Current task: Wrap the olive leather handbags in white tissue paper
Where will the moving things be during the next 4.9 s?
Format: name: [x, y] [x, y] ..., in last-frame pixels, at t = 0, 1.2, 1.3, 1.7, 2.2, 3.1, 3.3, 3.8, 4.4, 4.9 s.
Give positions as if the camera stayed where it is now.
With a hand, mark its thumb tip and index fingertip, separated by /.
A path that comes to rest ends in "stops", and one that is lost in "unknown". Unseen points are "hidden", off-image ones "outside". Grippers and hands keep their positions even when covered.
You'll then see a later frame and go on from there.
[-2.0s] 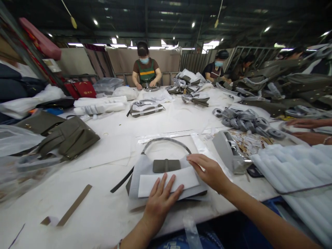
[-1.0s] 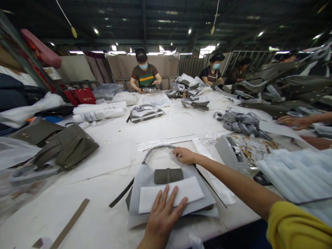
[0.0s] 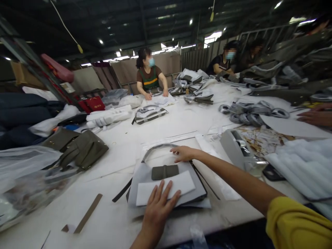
clear plastic strip: [197, 234] hidden hidden [191, 195] [190, 198] [194, 193] [193, 194] [193, 192] [198, 213] [193, 197]
left hand: [170, 202]/[180, 192] [169, 196]/[178, 186] [169, 196]/[178, 185] [168, 198]/[178, 184] [182, 200]/[182, 184] [182, 200]/[187, 189] stops
right hand: [176, 161]/[170, 153] [191, 184]/[176, 177] [190, 187]/[177, 179] [188, 196]/[179, 186] [194, 197]/[184, 189] [176, 170]/[176, 168] [184, 172]/[181, 170] [202, 216]/[194, 208] [207, 233]/[201, 230] [194, 197]/[191, 196]

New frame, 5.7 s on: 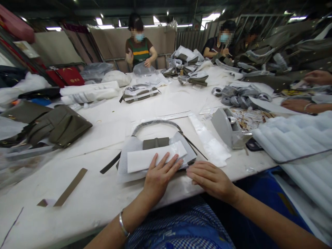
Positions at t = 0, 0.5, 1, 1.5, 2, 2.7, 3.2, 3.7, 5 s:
clear plastic strip: [188, 181] [188, 182] [187, 184] [184, 179] [178, 158] [177, 155] [180, 157] stops
right hand: [193, 182]/[186, 175] [194, 188]/[186, 181] [192, 184]/[185, 184] [192, 179]/[184, 177] [181, 157]/[181, 159] [179, 155]/[182, 156] [217, 132]/[215, 129] [233, 118]/[235, 123] [260, 164]/[258, 165]

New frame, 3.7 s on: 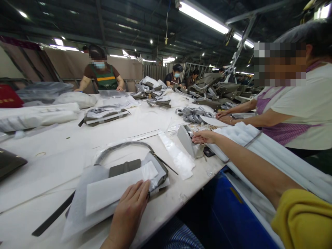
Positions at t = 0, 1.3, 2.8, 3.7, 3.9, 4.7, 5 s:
clear plastic strip: [152, 177] [152, 175] [148, 183] [145, 181] [146, 180] [148, 183] [149, 181]
right hand: [190, 133]/[192, 137] [213, 167]/[212, 168] [154, 188]/[156, 189] [151, 182]/[153, 182] [153, 182]/[151, 182] [147, 181]/[147, 175] [146, 175]/[144, 166]

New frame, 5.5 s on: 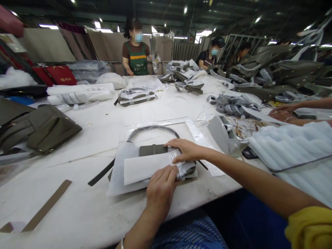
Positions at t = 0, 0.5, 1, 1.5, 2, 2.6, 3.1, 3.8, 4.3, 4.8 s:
olive handbag wrapped in white tissue and foam: [154, 163] [154, 164] [155, 164] [162, 158] [163, 156] [156, 149] [157, 147] [153, 137] [170, 159] [171, 161]
clear plastic strip: [179, 166] [190, 175] [204, 175] [205, 172] stops
clear plastic strip: hidden hidden hidden hidden hidden [204, 147] [202, 149] [156, 162] [155, 147] [154, 136]
left hand: [177, 177]/[178, 168] [178, 179]/[179, 169] [176, 179]/[178, 168] [155, 180]/[163, 165] [154, 183]/[153, 165] [142, 170]/[141, 157] [141, 169]/[138, 155] [136, 166]/[129, 152] [157, 177]/[164, 169] [160, 184]/[169, 178]
right hand: [174, 163]/[164, 147] [181, 178]/[178, 165] [181, 179]/[178, 167] [198, 167]/[187, 160] [180, 186]/[183, 166] [204, 154]/[200, 147] [203, 164]/[199, 164] [151, 184]/[147, 163] [176, 165]/[169, 159] [151, 137]/[155, 137]

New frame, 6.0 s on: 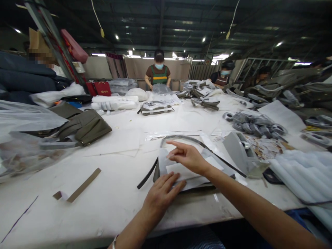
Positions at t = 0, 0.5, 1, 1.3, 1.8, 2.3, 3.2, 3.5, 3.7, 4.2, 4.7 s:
olive handbag wrapped in white tissue and foam: [189, 169] [191, 168] [193, 169] [192, 165] [191, 157] [192, 159] [188, 169] [187, 172] [189, 170] [192, 169] [193, 169]
clear plastic strip: [170, 154] [172, 176] [175, 176] [177, 175] [178, 174] [179, 189] [174, 160] [172, 164] [175, 171] [177, 207] [178, 211]
left hand: [175, 188]/[184, 182] [175, 189]/[175, 180] [178, 191]/[179, 175] [175, 180]/[176, 166] [174, 167]/[175, 154] [175, 173]/[176, 159] unknown
right hand: [170, 158]/[166, 143] [182, 179]/[174, 183] [194, 189]/[187, 186] [198, 198]/[191, 193] [183, 179]/[184, 178] [179, 181]/[180, 186] [177, 157]/[177, 158] [172, 159]/[174, 162] [174, 162]/[172, 163] [184, 221]/[179, 205] [192, 214]/[184, 214]

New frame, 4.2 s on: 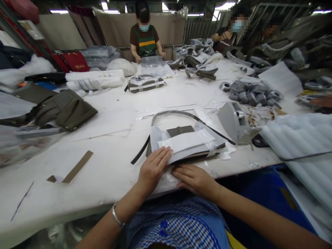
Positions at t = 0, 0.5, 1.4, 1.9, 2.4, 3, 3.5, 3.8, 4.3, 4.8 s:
clear plastic strip: [170, 176] [171, 179] [169, 176] [169, 168] [170, 173] [171, 178] [171, 154] [170, 151] [169, 147] [169, 147]
right hand: [176, 185]/[172, 174] [184, 179]/[177, 180] [174, 181]/[173, 179] [175, 169]/[171, 165] [176, 170]/[171, 172] [181, 178]/[173, 179] [180, 151]/[170, 152] unknown

